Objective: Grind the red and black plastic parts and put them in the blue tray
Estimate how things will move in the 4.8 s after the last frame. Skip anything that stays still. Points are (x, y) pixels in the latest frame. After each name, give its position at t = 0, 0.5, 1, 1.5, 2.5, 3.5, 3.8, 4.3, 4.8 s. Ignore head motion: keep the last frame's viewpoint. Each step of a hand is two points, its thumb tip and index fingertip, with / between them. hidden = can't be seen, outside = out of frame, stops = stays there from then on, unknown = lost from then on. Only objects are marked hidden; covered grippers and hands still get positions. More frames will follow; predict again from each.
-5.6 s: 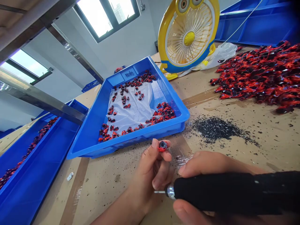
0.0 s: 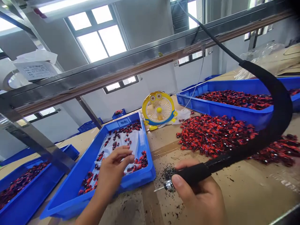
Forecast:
black rotary grinding tool: (192, 175) (188, 170) (204, 172) (180, 185) (170, 202) (167, 210) (166, 209) (158, 210) (163, 213)
red and black plastic part: hidden hidden hidden (134, 202) (141, 208) (140, 211) (140, 213) stops
right hand: (170, 172)/(174, 170) (169, 168)/(175, 161) (189, 171)/(193, 159) (160, 185)/(176, 166) (154, 207)/(171, 182) (153, 215)/(167, 184) (151, 214)/(165, 186) (143, 215)/(156, 186) (152, 208)/(157, 187)

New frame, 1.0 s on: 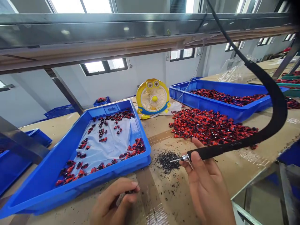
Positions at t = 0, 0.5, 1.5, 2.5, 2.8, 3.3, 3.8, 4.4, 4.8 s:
black rotary grinding tool: (205, 153) (182, 165) (183, 179) (180, 186) (179, 186) (172, 187) (175, 190) stops
red and black plastic part: hidden (133, 185) (143, 190) (144, 192) stops
left hand: (134, 191)/(135, 186) (136, 185)/(138, 179) (149, 191)/(148, 183) (149, 197)/(152, 183) (149, 200)/(152, 186) (149, 199)/(153, 187) (149, 198)/(153, 187) (148, 196)/(154, 186) (149, 195)/(154, 186)
right hand: (194, 152)/(193, 143) (164, 166)/(177, 150) (166, 185)/(179, 162) (162, 193)/(178, 164) (160, 193)/(175, 166) (152, 194)/(168, 166) (159, 188)/(169, 167) (156, 188)/(169, 168) (156, 189)/(168, 169)

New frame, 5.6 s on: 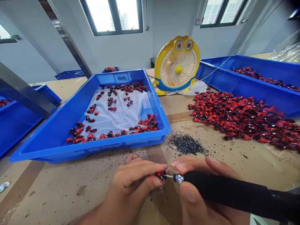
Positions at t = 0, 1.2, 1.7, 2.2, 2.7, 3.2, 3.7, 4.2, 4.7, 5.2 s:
black rotary grinding tool: (224, 191) (238, 194) (233, 198) (232, 199) (237, 200) (246, 188) (238, 194) (237, 196) (235, 199) (237, 201)
red and black plastic part: (161, 174) (163, 176) (165, 178) (165, 179) (163, 177) (162, 177) (166, 180) (166, 180) (166, 181) (167, 182)
left hand: (165, 177)/(171, 172) (164, 178)/(172, 174) (167, 181)/(175, 174) (169, 185)/(175, 176) (164, 178)/(171, 176) (164, 177)/(163, 173) (168, 183)/(171, 177) (169, 183)/(176, 180) stops
right hand: (179, 176)/(212, 158) (199, 186)/(229, 164) (195, 185)/(228, 166) (194, 186)/(223, 165) (191, 187)/(225, 166) (207, 183)/(233, 159) (195, 185)/(224, 163) (195, 184)/(224, 164) (190, 182)/(219, 165) (195, 187)/(224, 169)

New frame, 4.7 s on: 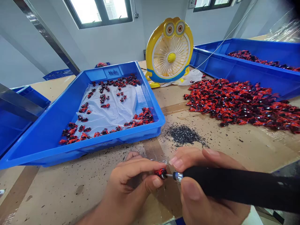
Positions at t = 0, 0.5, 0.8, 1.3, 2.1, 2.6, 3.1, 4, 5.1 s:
black rotary grinding tool: (227, 185) (229, 188) (229, 187) (230, 186) (241, 176) (244, 178) (241, 177) (229, 194) (225, 193)
left hand: (164, 173)/(171, 171) (164, 175)/(170, 171) (164, 176)/(171, 173) (163, 174)/(170, 171) (160, 173)/(166, 168) (161, 173)/(164, 172) (163, 173)/(167, 171) (163, 177)/(170, 175) (162, 178)/(172, 176)
right hand: (183, 173)/(211, 152) (188, 177)/(216, 156) (187, 177)/(215, 156) (186, 175)/(216, 154) (200, 172)/(223, 148) (202, 170)/(227, 146) (203, 173)/(226, 148) (180, 177)/(215, 155) (176, 178)/(205, 161)

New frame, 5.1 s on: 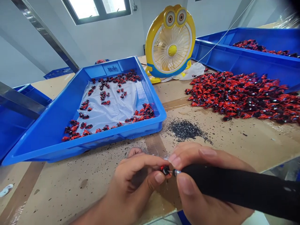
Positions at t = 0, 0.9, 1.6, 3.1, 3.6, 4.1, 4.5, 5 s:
black rotary grinding tool: (230, 186) (225, 179) (241, 164) (242, 169) (226, 170) (222, 169) (223, 169) (245, 160)
left hand: (164, 172)/(173, 170) (165, 168)/(171, 169) (163, 165)/(168, 163) (168, 171)/(171, 169) (168, 172)/(173, 170) (167, 173)/(170, 171) (167, 169)/(170, 167) (163, 166)/(167, 164)
right hand: (178, 171)/(208, 153) (176, 168)/(203, 152) (194, 162)/(224, 141) (198, 168)/(221, 143) (177, 166)/(208, 143) (176, 167)/(204, 142) (176, 164)/(202, 144) (204, 159)/(225, 138)

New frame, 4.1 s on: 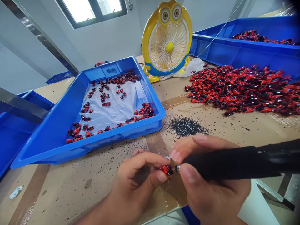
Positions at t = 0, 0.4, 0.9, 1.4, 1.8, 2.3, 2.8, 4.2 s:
black rotary grinding tool: (220, 164) (221, 164) (243, 154) (250, 150) (253, 156) (254, 156) (245, 163) (249, 167)
red and black plastic part: (167, 169) (167, 168) (164, 163) (161, 164) (160, 163) (163, 167) stops
left hand: (168, 170)/(171, 168) (168, 167)/(171, 165) (163, 164)/(167, 162) (160, 161)/(163, 160) (159, 159)/(162, 160) (160, 162)/(163, 163) (165, 165)/(165, 166) (161, 163)/(166, 165)
right hand: (176, 164)/(201, 138) (176, 162)/(200, 140) (202, 155)/(223, 133) (224, 158)/(227, 134) (227, 167)/(227, 137) (225, 169)/(227, 136) (203, 163)/(215, 140) (218, 162)/(232, 146)

